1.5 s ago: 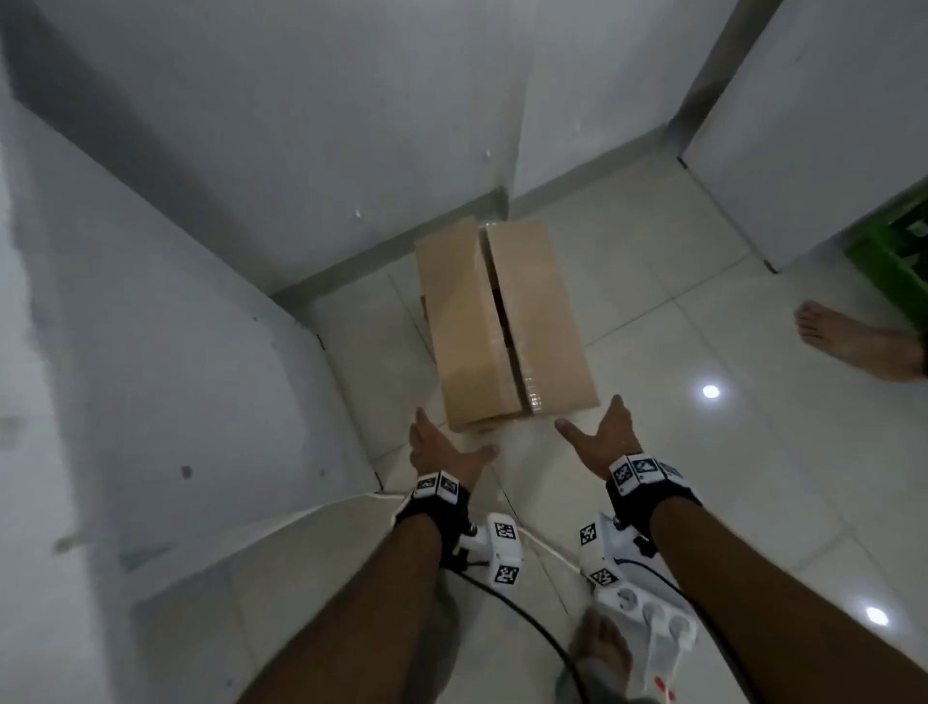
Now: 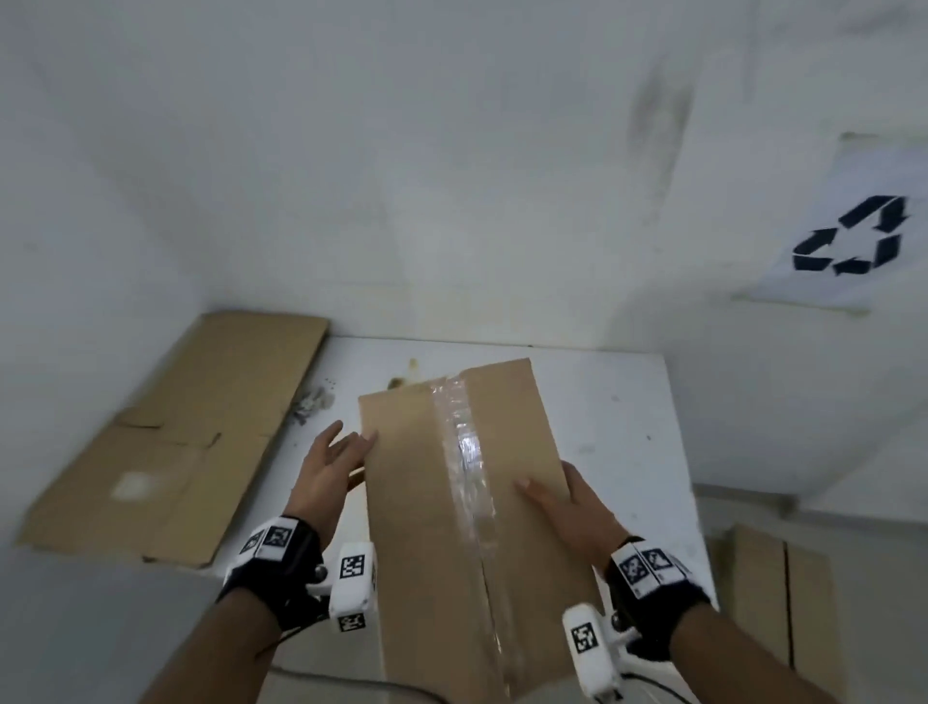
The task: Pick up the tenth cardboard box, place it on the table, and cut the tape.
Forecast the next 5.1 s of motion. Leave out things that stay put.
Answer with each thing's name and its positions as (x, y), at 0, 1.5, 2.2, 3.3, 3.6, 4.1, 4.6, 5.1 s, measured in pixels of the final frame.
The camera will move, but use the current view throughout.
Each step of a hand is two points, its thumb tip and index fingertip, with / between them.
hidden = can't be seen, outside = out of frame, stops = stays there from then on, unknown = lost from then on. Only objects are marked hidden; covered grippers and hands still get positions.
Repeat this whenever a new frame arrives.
cardboard box marked PICO: (471, 523) (456, 445) (444, 466) stops
utility knife with green slider: hidden (434, 409) (389, 446) (447, 449) (496, 459) (512, 458) (557, 462) (571, 453)
left hand: (380, 435)/(347, 422) (409, 441)/(394, 399) (393, 486)/(368, 432) (400, 488)/(370, 431) (401, 489)/(370, 434) (462, 505)/(455, 464) (476, 518)/(455, 466) (474, 521)/(453, 469)
right hand: (514, 475)/(532, 461) (442, 413)/(447, 423) (394, 443)/(389, 442) (457, 438)/(457, 447) (510, 448)/(509, 457) (529, 454)/(520, 455) (573, 455)/(559, 461) (586, 452)/(582, 464)

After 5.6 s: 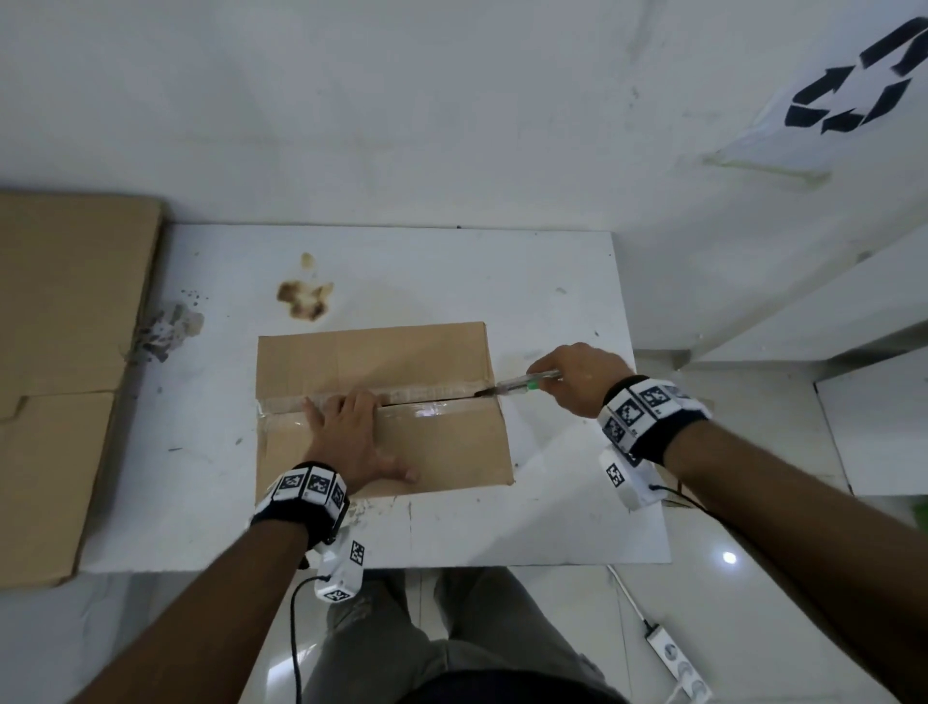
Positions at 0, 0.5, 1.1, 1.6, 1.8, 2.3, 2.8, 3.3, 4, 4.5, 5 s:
cardboard box marked PICO: (380, 409) (358, 399) (353, 398) (350, 399) (348, 398) (350, 396) (347, 414) (343, 404) (296, 419) (270, 429) (250, 415)
utility knife with green slider: (528, 383) (518, 397) (522, 381) (515, 391) (497, 387) (513, 376) (345, 332) (398, 383) (398, 307) (392, 368) (402, 401)
left hand: (420, 478)/(382, 410) (385, 473)/(355, 409) (380, 403)/(390, 345) (388, 392)/(389, 360) (387, 391)/(387, 357) (349, 398)/(343, 371) (327, 449)/(248, 467) (350, 411)/(261, 349) (304, 404)/(294, 371) (283, 421)/(295, 370) (317, 409)/(298, 375)
right hand: (543, 377)/(535, 388) (527, 397)/(520, 397) (529, 389)/(529, 395) (521, 397)/(516, 403) (506, 391)/(501, 401) (523, 380)/(532, 392) (375, 334)/(388, 335) (417, 400)/(426, 410) (430, 313)/(436, 305) (405, 375)/(406, 391) (419, 405)/(415, 418)

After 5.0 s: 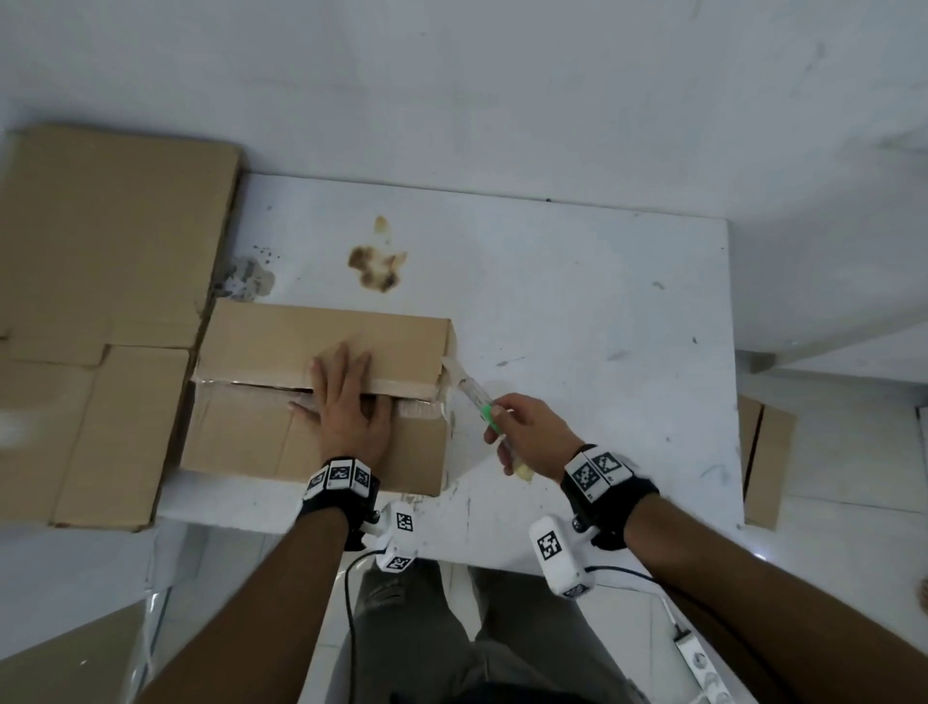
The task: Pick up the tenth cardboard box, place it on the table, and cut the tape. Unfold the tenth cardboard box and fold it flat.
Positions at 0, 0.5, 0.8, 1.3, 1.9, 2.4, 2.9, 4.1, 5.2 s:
cardboard box marked PICO: (319, 393) (322, 395) (323, 394) (321, 397) (325, 393) (346, 378) (352, 373) (343, 351) (253, 277)
utility knife with green slider: (483, 406) (494, 383) (492, 396) (490, 436) (530, 394) (533, 404) stops
left hand: (386, 394)/(369, 355) (391, 395)/(369, 354) (391, 396)/(368, 352) (390, 396)/(373, 351) (437, 460)/(395, 392) (348, 504)/(339, 478) (339, 454)/(319, 401) (271, 450)/(257, 391) (207, 308)/(224, 324)
right hand: (495, 407)/(489, 419) (510, 378)/(515, 409) (506, 387)/(512, 416) (505, 423)/(524, 442) (541, 412)/(532, 402) (397, 422)/(453, 338) (418, 342)/(414, 313) (515, 350)/(557, 320) (288, 202)/(312, 214)

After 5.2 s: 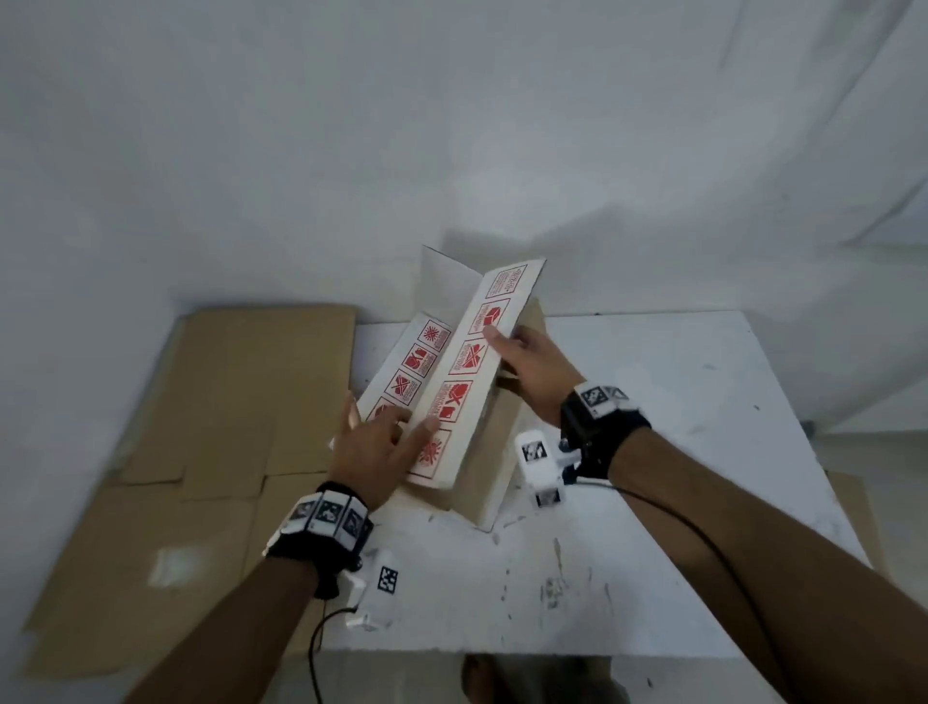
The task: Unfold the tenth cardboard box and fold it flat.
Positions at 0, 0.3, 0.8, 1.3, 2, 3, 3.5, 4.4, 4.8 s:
cardboard box marked PICO: (452, 389) (466, 399) (457, 347) (425, 370) (483, 478) (472, 472) (472, 479) (475, 487) (234, 464)
left hand: (432, 414)/(418, 431) (399, 399)/(389, 412) (465, 415)/(408, 344) (409, 427)/(379, 390) (493, 471)/(456, 429) (468, 397)/(433, 348) (477, 618)/(428, 536) (378, 588)/(351, 578) (105, 566)/(56, 555)
right hand: (484, 333)/(487, 340) (506, 388)/(526, 414) (516, 334)/(501, 338) (426, 456)/(443, 373) (490, 488)/(526, 462) (462, 378)/(482, 340) (504, 595)/(512, 538) (550, 480)/(567, 476) (330, 448)/(358, 432)

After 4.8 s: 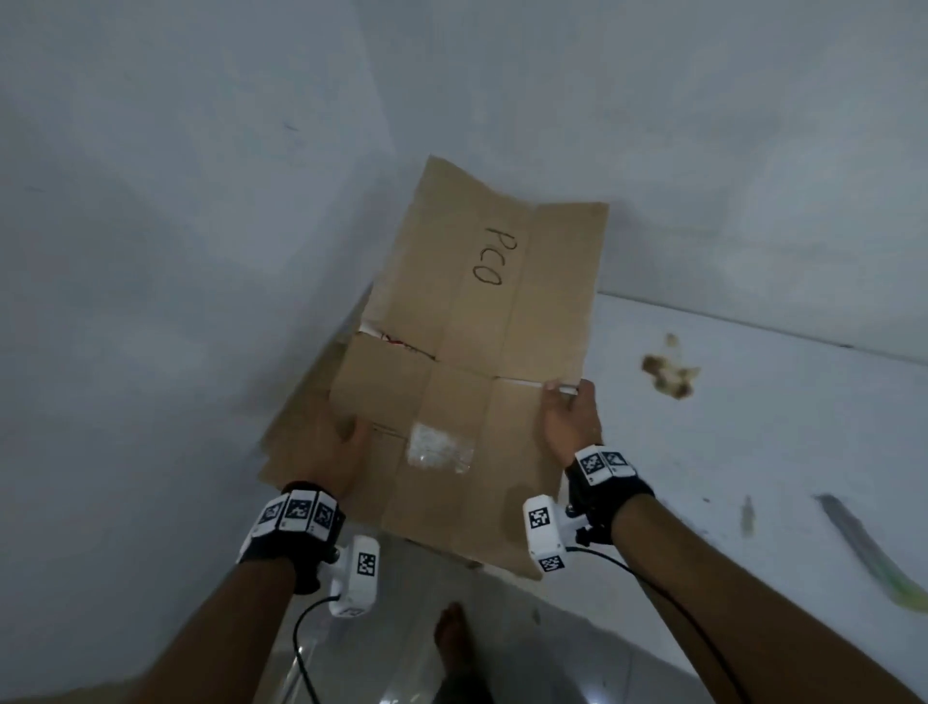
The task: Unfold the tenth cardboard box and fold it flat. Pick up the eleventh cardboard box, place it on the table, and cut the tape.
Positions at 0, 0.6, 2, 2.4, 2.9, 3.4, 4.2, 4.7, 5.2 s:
cardboard box marked PICO: (467, 370) (429, 380) (517, 419) (535, 423) (622, 451) (693, 478) outside outside outside
stack of flattened cardboard: (307, 406) (307, 406) (619, 383) (656, 398) (797, 457) outside outside outside outside
left hand: (358, 416)/(323, 393) (363, 425)/(316, 385) (457, 361)/(447, 396) (490, 378)/(476, 402) (566, 395)/(550, 409) (622, 418)/(600, 420) outside/(915, 614) outside outside/(832, 505)
right hand: (552, 386)/(573, 381) (468, 399)/(493, 434) (606, 397)/(618, 457) (635, 390)/(637, 449) (753, 442)/(755, 496) (888, 529)/(862, 560) outside outside outside

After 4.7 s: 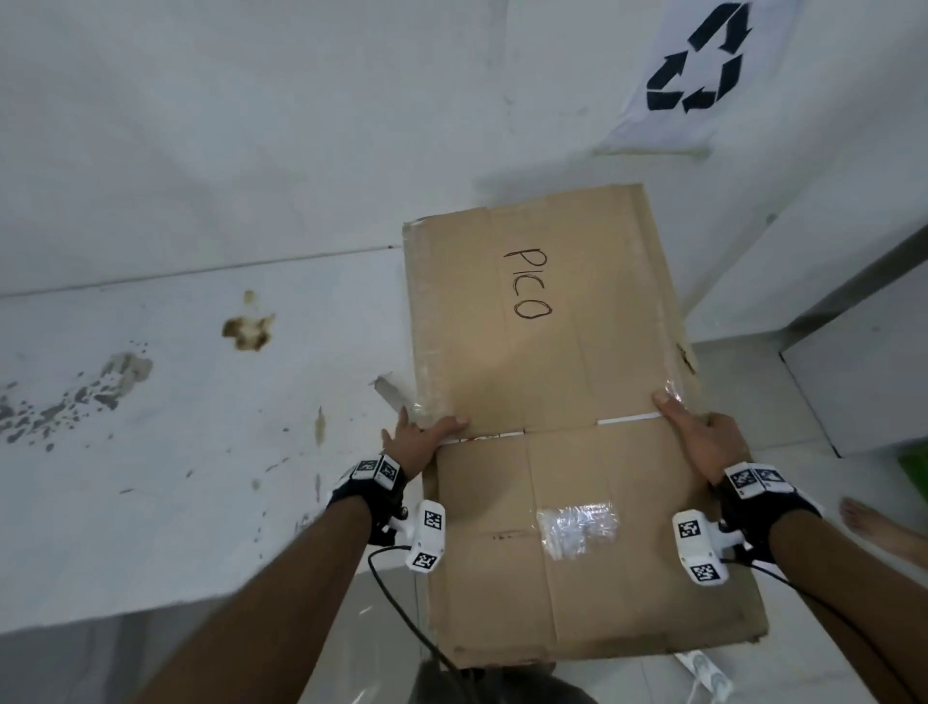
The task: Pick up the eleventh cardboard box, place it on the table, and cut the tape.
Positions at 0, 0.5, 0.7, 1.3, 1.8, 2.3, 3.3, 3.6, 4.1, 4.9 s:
cardboard box marked PICO: (563, 428) (467, 392) (464, 392) (482, 380) stops
utility knife with green slider: (394, 396) (394, 396) (394, 396) (394, 396) (394, 396) (394, 396) (394, 396) (394, 396) (328, 385) (204, 364)
stack of flattened cardboard: (687, 375) (566, 344) (567, 344) (345, 360) stops
plain taped cardboard box: (656, 414) (656, 414) (656, 414) (656, 414) (656, 414) (723, 389) (154, 413) (180, 457) (194, 449) (172, 433)
left hand: (469, 419)/(468, 414) (387, 383)/(367, 386) (389, 376)/(331, 374) (755, 434)/(744, 443) (644, 494)/(603, 456) (737, 417)/(681, 364) (40, 409)/(51, 405) (110, 441)/(94, 445) (148, 413)/(126, 366) (86, 406)/(47, 390)
right hand: (654, 391)/(680, 420) (534, 339)/(569, 373) (539, 344)/(569, 375) (732, 450)/(741, 470) (685, 477)/(704, 477) (760, 365)/(761, 363) (190, 395)/(251, 385) (270, 396)/(293, 390) (320, 376)/(327, 380) (171, 379)/(169, 354)

